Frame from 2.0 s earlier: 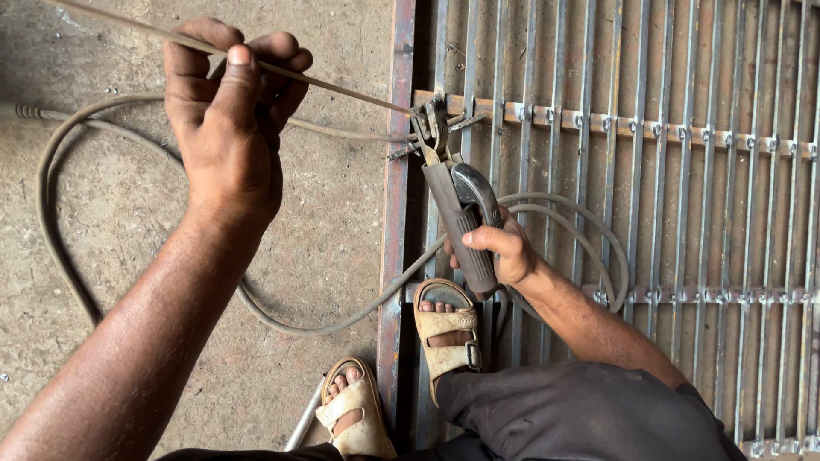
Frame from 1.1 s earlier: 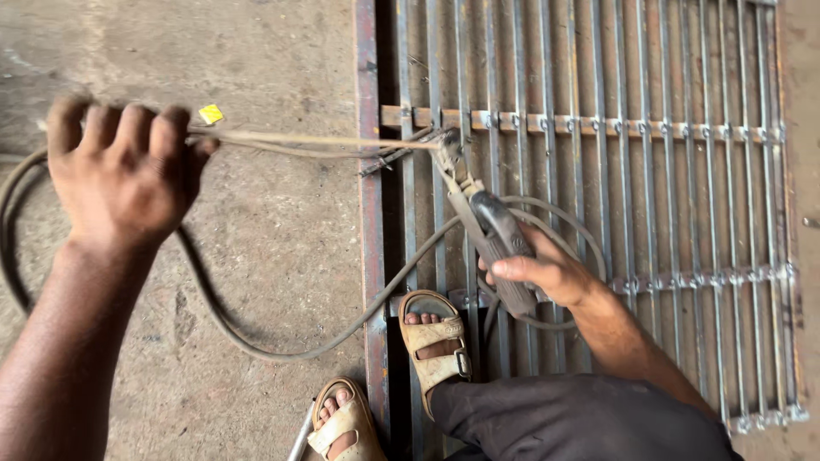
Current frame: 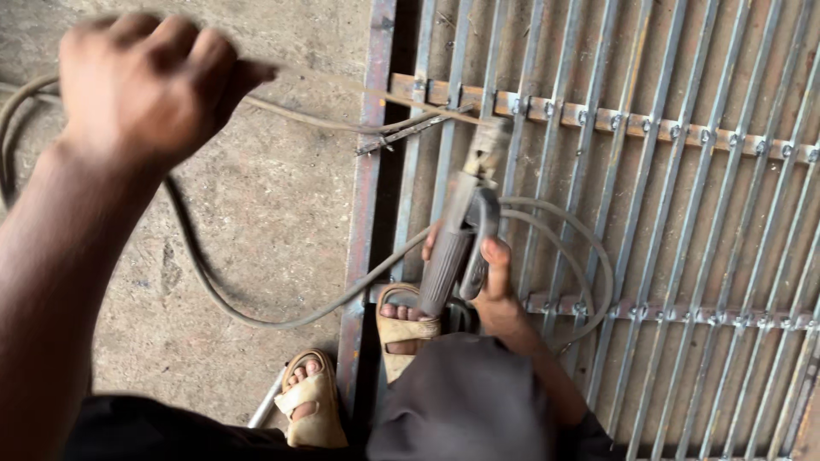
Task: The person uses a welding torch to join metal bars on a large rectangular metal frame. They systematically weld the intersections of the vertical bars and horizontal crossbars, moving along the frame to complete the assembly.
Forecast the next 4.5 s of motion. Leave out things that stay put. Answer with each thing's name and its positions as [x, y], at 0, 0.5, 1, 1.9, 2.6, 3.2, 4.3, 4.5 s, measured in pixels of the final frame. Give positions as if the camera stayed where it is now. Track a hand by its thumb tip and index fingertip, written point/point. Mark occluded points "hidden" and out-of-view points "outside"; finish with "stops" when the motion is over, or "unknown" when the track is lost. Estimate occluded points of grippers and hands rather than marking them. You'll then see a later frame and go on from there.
grey welding electrode holder: [459, 224] [534, 328] [475, 314] [480, 306] [526, 303] [488, 281] [488, 279] [498, 279]
thin welding rod: [301, 73] [388, 83] [353, 137] [316, 154] [505, 155] [462, 151] [462, 145] [477, 137]
left hand: [243, 74]/[187, 72] [381, 80]/[336, 54] [383, 169]/[344, 145] [406, 214]/[379, 207] [348, 175]/[344, 139] [309, 172]/[299, 144] [312, 175]/[304, 150] [312, 174]/[304, 148]
right hand: [489, 247]/[441, 210] [569, 372]/[525, 316] [493, 346]/[468, 343] [487, 356]/[472, 332] [522, 312]/[536, 284] [479, 287]/[500, 255] [487, 280]/[502, 251] [495, 280]/[506, 253]

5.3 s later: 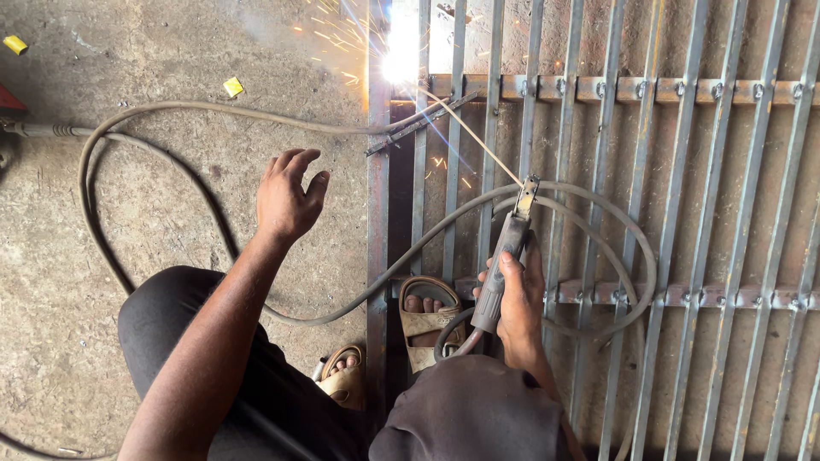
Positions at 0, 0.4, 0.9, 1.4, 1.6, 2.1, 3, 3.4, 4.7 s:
right hand: [506, 253]/[512, 232] [506, 253]/[512, 232] [507, 252]/[513, 230] [510, 253]/[516, 230] [511, 253]/[519, 229] [510, 249]/[512, 231] [521, 245]/[518, 226] [523, 243]/[518, 224] [527, 240]/[516, 226]

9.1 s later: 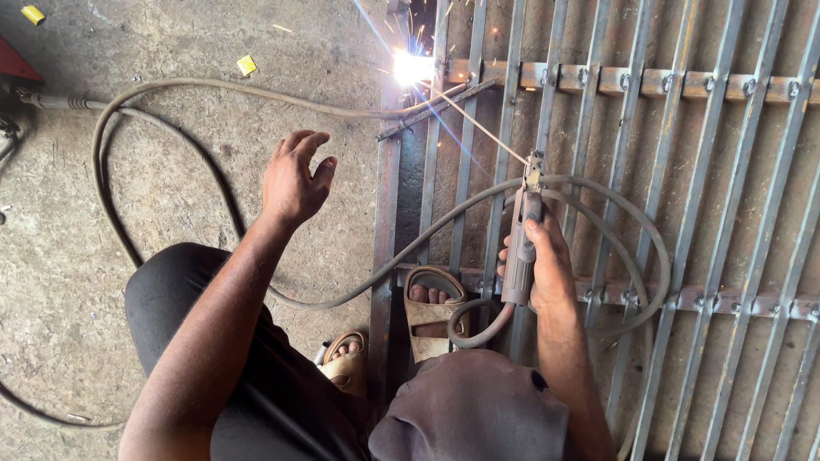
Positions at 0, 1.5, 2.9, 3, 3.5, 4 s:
grey welding electrode holder: [525, 229] [536, 229] [515, 101] [538, 103] [563, 195] hidden
thin welding rod: [473, 122] [498, 107] outside outside hidden hidden
left hand: [331, 163]/[324, 137] [329, 163]/[323, 137] [226, 97]/[216, 79] [233, 89]/[225, 71] [320, 140]/[332, 114] [324, 172]/[341, 148]
right hand: [533, 223]/[525, 208] [540, 225]/[537, 208] [506, 119]/[518, 95] [536, 119]/[533, 106] [503, 229]/[634, 180] unknown

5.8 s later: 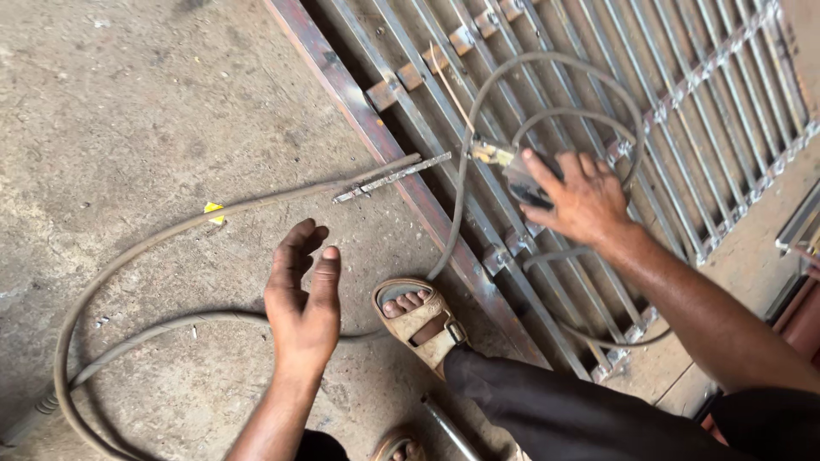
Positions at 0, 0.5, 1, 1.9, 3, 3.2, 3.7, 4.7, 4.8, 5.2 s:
grey welding electrode holder: [528, 177] [531, 174] [529, 174] [527, 174] [516, 175] [515, 174] [513, 173] [509, 171] stops
left hand: [332, 253]/[310, 224] [332, 262]/[305, 231] [323, 272]/[296, 238] [331, 271]/[304, 237] [331, 273]/[303, 239] [334, 273]/[306, 239] [333, 273]/[304, 239] [329, 281]/[299, 245] stops
right hand: [528, 216]/[529, 152] [533, 217]/[531, 159] [532, 217]/[532, 157] [529, 217]/[527, 158] [518, 218]/[510, 161] [517, 218]/[509, 160] [518, 218]/[509, 157] [512, 217]/[502, 153] stops

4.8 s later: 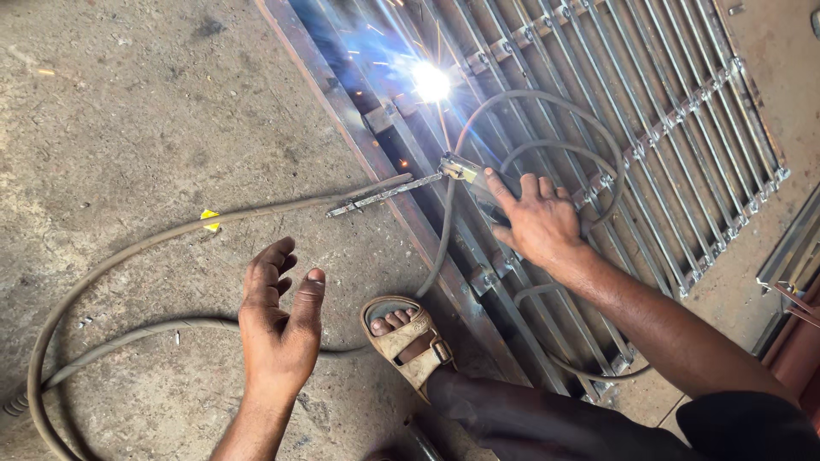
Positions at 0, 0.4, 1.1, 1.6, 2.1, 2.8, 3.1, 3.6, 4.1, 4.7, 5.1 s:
grey welding electrode holder: [495, 190] [492, 188] [488, 186] [486, 185] [473, 194] [466, 195] stops
thin welding rod: [442, 120] [442, 120] [441, 120] [440, 120] [419, 127] [410, 131] [410, 131] [408, 135] stops
left hand: [317, 277]/[291, 243] [314, 279]/[288, 244] [311, 281]/[284, 248] [303, 286]/[275, 252] [298, 288]/[271, 253] [287, 293]/[259, 257] [290, 293]/[262, 257] [285, 297]/[254, 260] [290, 293]/[260, 255] stops
right hand: [498, 235]/[489, 172] [495, 234]/[486, 171] [491, 232]/[482, 167] [490, 232]/[480, 166] [480, 244]/[473, 178] [472, 241]/[461, 179] [471, 241]/[460, 181] [470, 241]/[454, 184] stops

